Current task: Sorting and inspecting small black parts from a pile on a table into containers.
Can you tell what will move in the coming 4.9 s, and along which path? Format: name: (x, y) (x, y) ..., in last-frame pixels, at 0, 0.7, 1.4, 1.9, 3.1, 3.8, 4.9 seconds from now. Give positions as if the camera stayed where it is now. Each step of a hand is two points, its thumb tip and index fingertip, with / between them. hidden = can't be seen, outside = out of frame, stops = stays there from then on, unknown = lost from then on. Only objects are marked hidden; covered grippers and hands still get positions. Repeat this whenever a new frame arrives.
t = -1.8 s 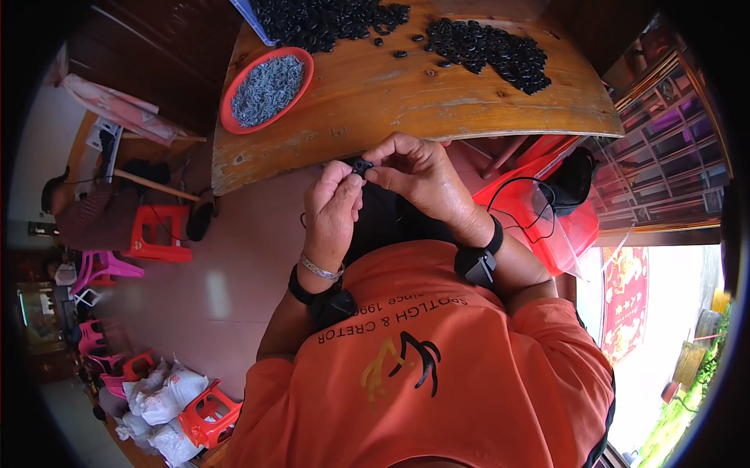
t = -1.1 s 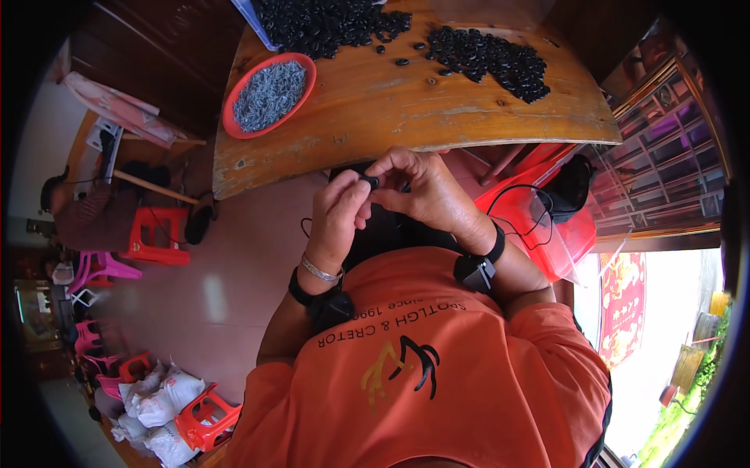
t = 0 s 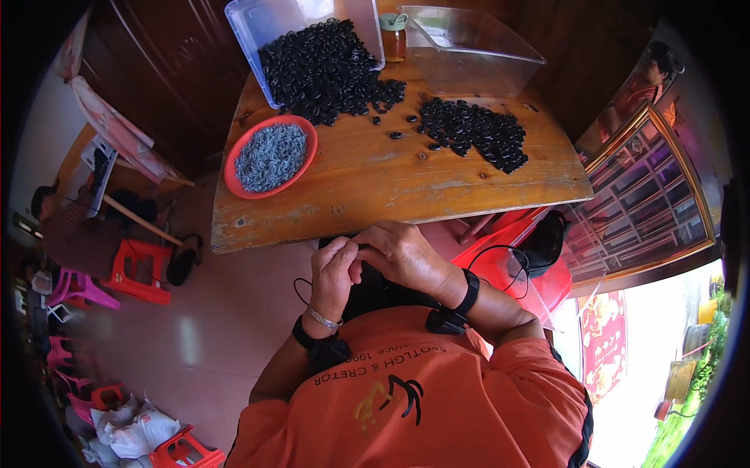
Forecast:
small black plastic base piece: hidden hidden hidden (357, 211) (342, 231) (297, 239) (301, 241)
left hand: (351, 240)/(360, 259) (329, 206)/(344, 217) (336, 205)/(350, 218) (340, 216)/(357, 227) (342, 234)/(353, 239) (291, 242)/(304, 250) (295, 243)/(307, 254)
right hand: (364, 258)/(362, 246) (426, 60)/(423, 54) (386, 107)/(389, 107) (365, 213)/(363, 208) (349, 236)/(347, 230) (285, 149)/(284, 147) (287, 157)/(283, 150)

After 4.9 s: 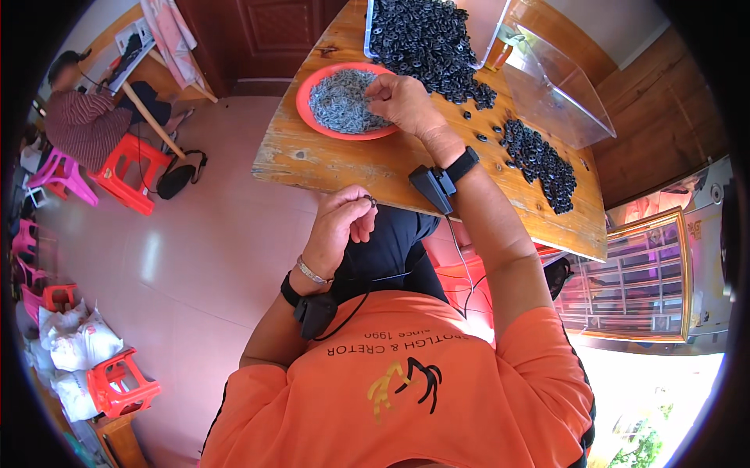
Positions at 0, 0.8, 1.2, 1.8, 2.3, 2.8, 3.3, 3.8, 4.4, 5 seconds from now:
small black plastic base piece: (370, 200) (366, 198) (369, 198) (394, 199) (416, 216) (416, 218) (410, 224) (410, 228) (412, 218) (416, 215)
black oval plastic cap: (482, 137) (482, 137) (482, 137) (482, 137) (482, 137) (482, 137) (482, 137) (474, 134) (455, 176) (422, 219)
tiny silver metal spring: hidden hidden hidden (422, 163) (428, 213) (420, 216) (418, 221) (416, 226) (416, 213) (420, 207)
left hand: (364, 199)/(370, 215) (359, 198)/(366, 213) (361, 198)/(368, 212) (393, 197)/(391, 212) (416, 218)/(407, 224) (415, 224)/(409, 225) (409, 230)/(403, 232) (410, 227)/(402, 238) (409, 216)/(408, 231) (408, 212)/(415, 224)
right hand: (373, 108)/(369, 99) (369, 113)/(365, 109) (373, 102)/(369, 100) (429, 167)/(422, 165) (440, 212)/(436, 204) (430, 220)/(428, 212) (429, 233)/(423, 218) (482, 130)/(479, 124) (466, 186)/(459, 166) (432, 225)/(422, 208)

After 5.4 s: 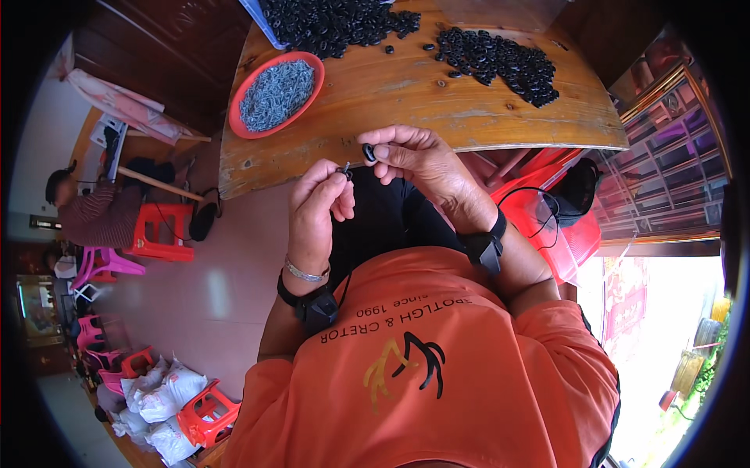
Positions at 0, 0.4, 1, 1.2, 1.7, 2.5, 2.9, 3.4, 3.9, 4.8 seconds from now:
small black plastic base piece: (343, 173) (355, 176) (352, 173) (352, 174) (354, 173) (365, 177) (393, 98) (428, 10) outside hidden
black oval plastic cap: (368, 153) (368, 160) (357, 171) (356, 171) (359, 170) (367, 178) (394, 101) (428, 12) outside hidden
left hand: (337, 172)/(344, 187) (351, 175)/(352, 195) (350, 179)/(353, 197) (350, 180)/(353, 197) (353, 179)/(356, 196) (363, 177)/(373, 190) (365, 178)/(371, 199) (363, 179)/(374, 198) (362, 182)/(380, 190) (335, 186)/(352, 193)
right hand: (378, 149)/(365, 141) (380, 156)/(373, 149) (370, 176)/(361, 165) (369, 175)/(360, 165) (370, 178)/(361, 165) (371, 196)/(366, 177) (374, 195)/(371, 178) (374, 195)/(370, 183) outside (363, 36)/(361, 38)

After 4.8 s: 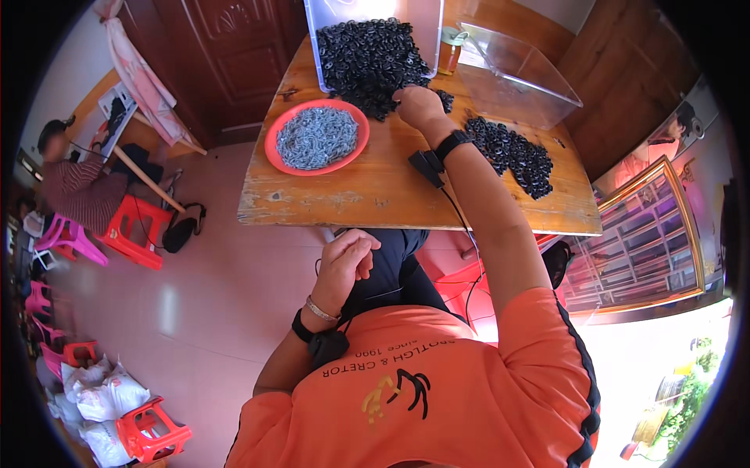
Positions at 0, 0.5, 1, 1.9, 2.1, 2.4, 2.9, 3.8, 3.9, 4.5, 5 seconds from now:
small black plastic base piece: hidden hidden hidden hidden (382, 145) (375, 193) (363, 222) (320, 220) (315, 222) (316, 215) (358, 226)
tiny silver metal spring: hidden hidden hidden hidden hidden hidden hidden hidden hidden (329, 161) (365, 223)
left hand: (365, 240)/(377, 249) (363, 240)/(375, 249) (367, 241)/(379, 252) (363, 238)/(375, 246) (357, 220)/(368, 227) (357, 203)/(367, 207) (361, 221)/(361, 232) (321, 223)/(326, 233) (316, 224)/(321, 234) (318, 217)/(323, 227) (361, 230)/(359, 238)
right hand: (402, 104)/(398, 104) (401, 110)/(406, 104) (403, 104)/(401, 104) (401, 116)/(400, 116) (392, 149)/(385, 148) (385, 195)/(383, 198) (367, 218)/(371, 213) (335, 146)/(335, 145) (333, 147)/(334, 145) (333, 149)/(332, 154) (371, 220)/(375, 219)

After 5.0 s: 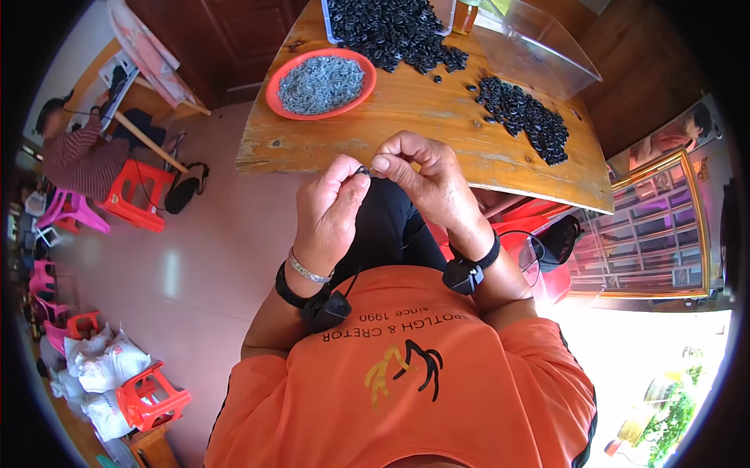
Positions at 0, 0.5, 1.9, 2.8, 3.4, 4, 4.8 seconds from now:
small black plastic base piece: (362, 172) (365, 176) (369, 188) (379, 184) (392, 148) (393, 99) (395, 100)
black oval plastic cap: (490, 119) (490, 119) hidden (462, 128) (448, 123) (408, 112) (409, 112)
tiny silver metal spring: (369, 170) (371, 175) (376, 186) (386, 182) (397, 145) (397, 95) (405, 100)
left hand: (364, 176)/(362, 186) (368, 178)/(364, 190) (370, 190)/(369, 201) (379, 186)/(379, 196) (394, 146)/(394, 156) (393, 99)/(398, 100) (394, 97)/(400, 101)
right hand: (376, 165)/(380, 166) (376, 171)/(382, 171) (483, 119)/(485, 113) (463, 125)/(461, 122) (455, 123)/(452, 118) (424, 110)/(422, 105) (412, 114)/(411, 107)

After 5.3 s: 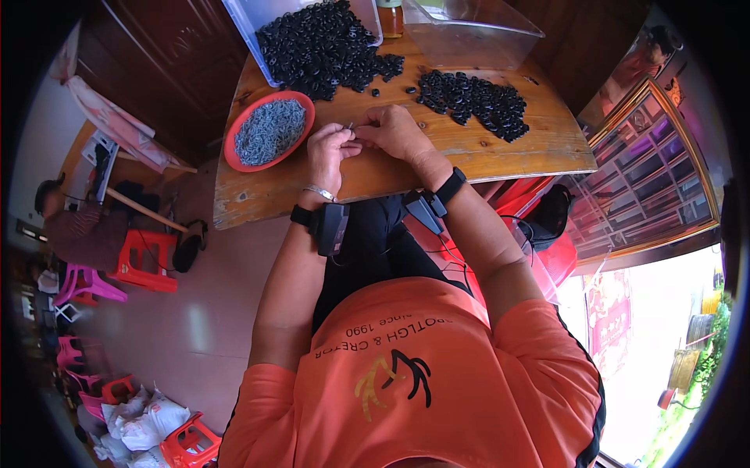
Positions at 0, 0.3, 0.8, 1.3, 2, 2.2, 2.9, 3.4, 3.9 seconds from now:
small black plastic base piece: (347, 129) (347, 132) (338, 130) (346, 130) (331, 123) (332, 127) (326, 132) (331, 135) (342, 142)
tiny silver metal spring: (350, 125) (351, 128) (342, 125) (352, 128) (335, 119) (336, 122) (328, 127) (335, 130) (345, 138)
left hand: (346, 129)/(352, 133) (346, 133)/(351, 135) (335, 129)/(342, 131) (343, 128)/(349, 134) (328, 123)/(335, 127) (328, 125)/(334, 129) (322, 134)/(327, 132) (329, 138)/(334, 136) (342, 144)/(345, 148)
right hand: (361, 132)/(363, 132) (361, 136)/(361, 137) (361, 132)/(364, 131) (357, 138)/(358, 141) (361, 126)/(367, 120) (350, 137)/(349, 126) (351, 139)/(339, 128) (353, 142)/(349, 136) (356, 144)/(354, 136)

